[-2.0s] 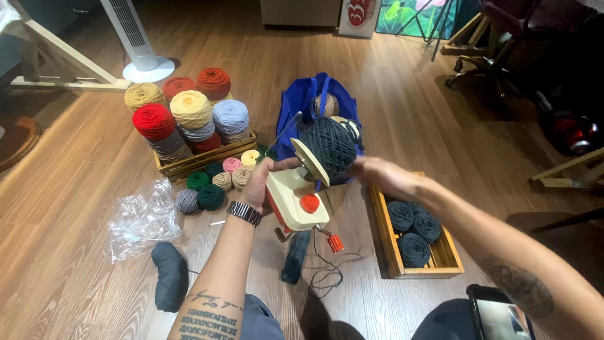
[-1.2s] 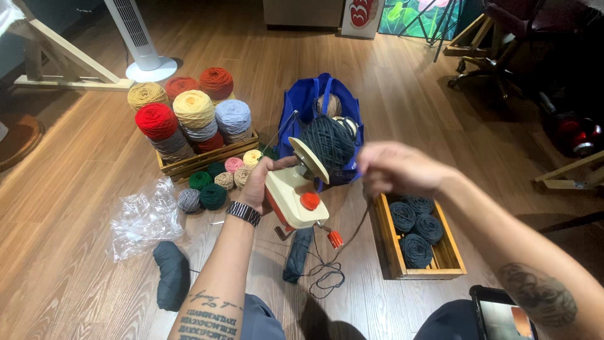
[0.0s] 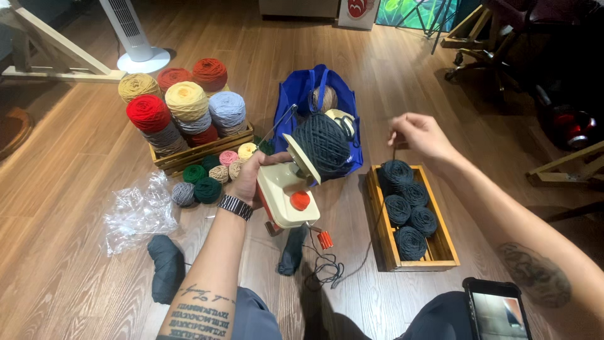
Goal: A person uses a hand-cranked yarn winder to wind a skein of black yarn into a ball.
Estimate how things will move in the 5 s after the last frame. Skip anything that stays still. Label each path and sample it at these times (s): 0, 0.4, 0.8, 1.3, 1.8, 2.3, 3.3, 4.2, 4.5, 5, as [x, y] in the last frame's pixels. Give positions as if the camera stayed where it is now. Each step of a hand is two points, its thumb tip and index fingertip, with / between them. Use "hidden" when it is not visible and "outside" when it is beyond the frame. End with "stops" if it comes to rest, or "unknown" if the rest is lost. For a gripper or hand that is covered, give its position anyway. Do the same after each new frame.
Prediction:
right hand: [390, 121]/[388, 132] [342, 189]/[322, 182] [327, 185]/[323, 183] [375, 141]/[373, 144] [339, 179]/[334, 191] [358, 190]/[341, 168] [331, 192]/[321, 195] [352, 175]/[341, 190] [376, 138]/[370, 143] [378, 133]/[366, 144]

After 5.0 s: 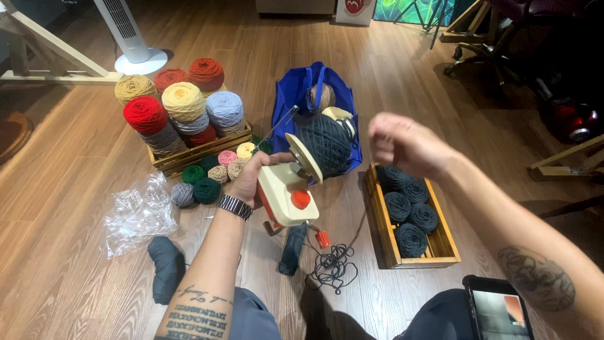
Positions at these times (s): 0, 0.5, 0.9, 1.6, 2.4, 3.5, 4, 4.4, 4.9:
cream and orange yarn winder with dark yarn ball: [297, 179] [298, 175] [297, 177] [298, 179] [297, 177] [309, 208] stops
left hand: [274, 160]/[297, 155] [273, 156]/[294, 154] [274, 157]/[297, 154] [273, 159]/[297, 156] [272, 158]/[294, 149] [290, 178]/[324, 170] [292, 181]/[327, 171] stops
right hand: [373, 129]/[362, 140] [349, 168]/[335, 176] [364, 175]/[349, 156] [361, 195]/[340, 174] [357, 160]/[343, 165] [372, 181]/[372, 179] [343, 160]/[334, 160] [357, 165]/[340, 157] [384, 185]/[381, 181]

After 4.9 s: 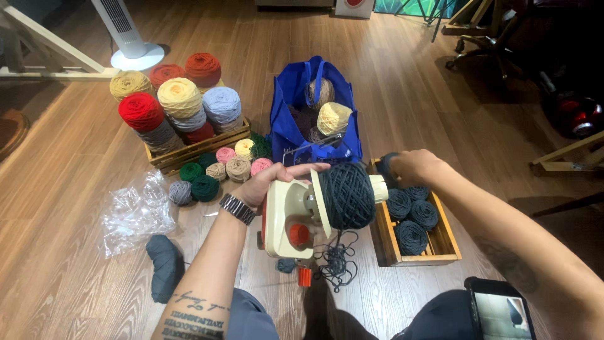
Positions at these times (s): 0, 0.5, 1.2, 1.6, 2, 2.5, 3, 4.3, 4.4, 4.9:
right hand: [385, 182]/[382, 178] [367, 172]/[364, 173] [390, 177]/[388, 172] [346, 157]/[337, 158] [363, 167]/[354, 161] [385, 177]/[384, 173] [364, 170]/[363, 172] [372, 173]/[372, 178] [390, 175]/[395, 174] [363, 168]/[359, 169]

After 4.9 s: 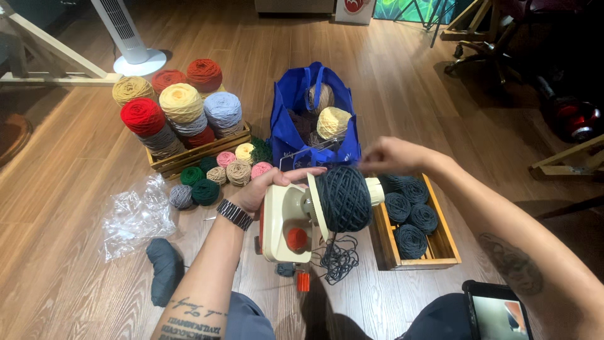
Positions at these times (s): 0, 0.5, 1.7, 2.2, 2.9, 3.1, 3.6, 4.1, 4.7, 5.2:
cream and orange yarn winder with dark yarn ball: [306, 211] [306, 212] [308, 210] [308, 210] [304, 209] [306, 209] [299, 201] [294, 190] [291, 191] [294, 184]
loose strand of dark yarn: [339, 259] [342, 257] [341, 253] [339, 251] [338, 249] [345, 248] [336, 238] [334, 247] [335, 238] [354, 230]
left hand: [288, 181]/[325, 169] [289, 181]/[323, 169] [288, 181]/[323, 169] [289, 181]/[325, 167] [284, 179]/[317, 165] [286, 177]/[319, 166] [276, 172]/[303, 178] [258, 160]/[268, 167] [272, 164]/[284, 157] [259, 158]/[270, 168]
right hand: [361, 171]/[357, 172] [342, 158]/[331, 159] [344, 148]/[328, 143] [386, 169]/[383, 171] [411, 186]/[408, 182] [347, 166]/[328, 154] [393, 191]/[390, 193] [329, 225]/[325, 222] [329, 205]/[328, 199] [354, 183]/[338, 168]

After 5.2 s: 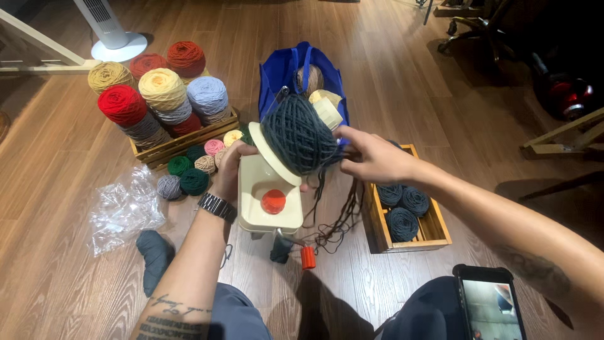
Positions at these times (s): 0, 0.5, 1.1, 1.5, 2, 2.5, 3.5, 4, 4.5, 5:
cream and orange yarn winder with dark yarn ball: [281, 170] [282, 172] [271, 165] [269, 173] [289, 191] [307, 204] [307, 181] [317, 176] [303, 152] [294, 145]
loose strand of dark yarn: [342, 215] [346, 202] [373, 198] [352, 237] [352, 254] [351, 254] [354, 256] [352, 260] [339, 254] [339, 254]
left hand: [244, 144]/[255, 154] [254, 147]/[269, 160] [250, 138]/[284, 140] [235, 137]/[247, 142] [262, 152]/[292, 146] [287, 171]/[314, 175] [281, 159]/[307, 148] [294, 159]/[324, 146] [272, 149]/[290, 133] [279, 146]/[274, 130]
right hand: [341, 167]/[325, 152] [350, 153]/[344, 150] [412, 168]/[411, 180] [371, 207]/[389, 203] [362, 178]/[356, 174] [326, 169]/[320, 167] [346, 183]/[351, 202] [328, 201]/[333, 216] [338, 158]/[333, 172] [348, 152]/[339, 152]

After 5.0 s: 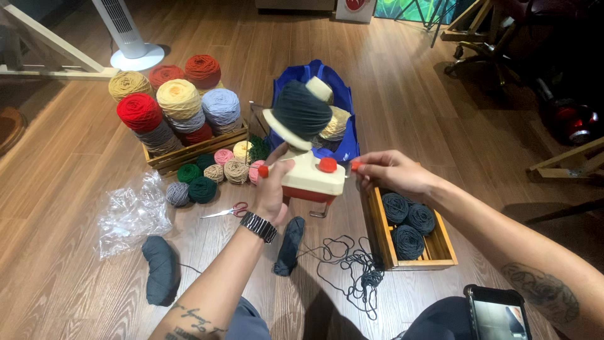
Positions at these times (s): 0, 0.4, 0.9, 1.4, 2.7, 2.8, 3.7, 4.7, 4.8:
cream and orange yarn winder with dark yarn ball: [305, 159] [303, 160] [297, 155] [313, 160] [306, 156] [310, 154] [307, 158] [299, 154] [292, 151]
left hand: [291, 160]/[286, 144] [286, 160]/[283, 146] [275, 158]/[273, 144] [305, 166]/[295, 154] [288, 159]/[283, 147] [297, 159]/[287, 148] [294, 160]/[282, 148] [290, 157]/[278, 148] [284, 153]/[274, 146]
right hand: [358, 168]/[349, 168] [361, 161]/[349, 152] [339, 205]/[336, 199] [362, 153]/[359, 149] [360, 163]/[356, 156] [366, 158]/[360, 150] [353, 168]/[352, 162] [349, 166]/[347, 161] [343, 192]/[339, 189]

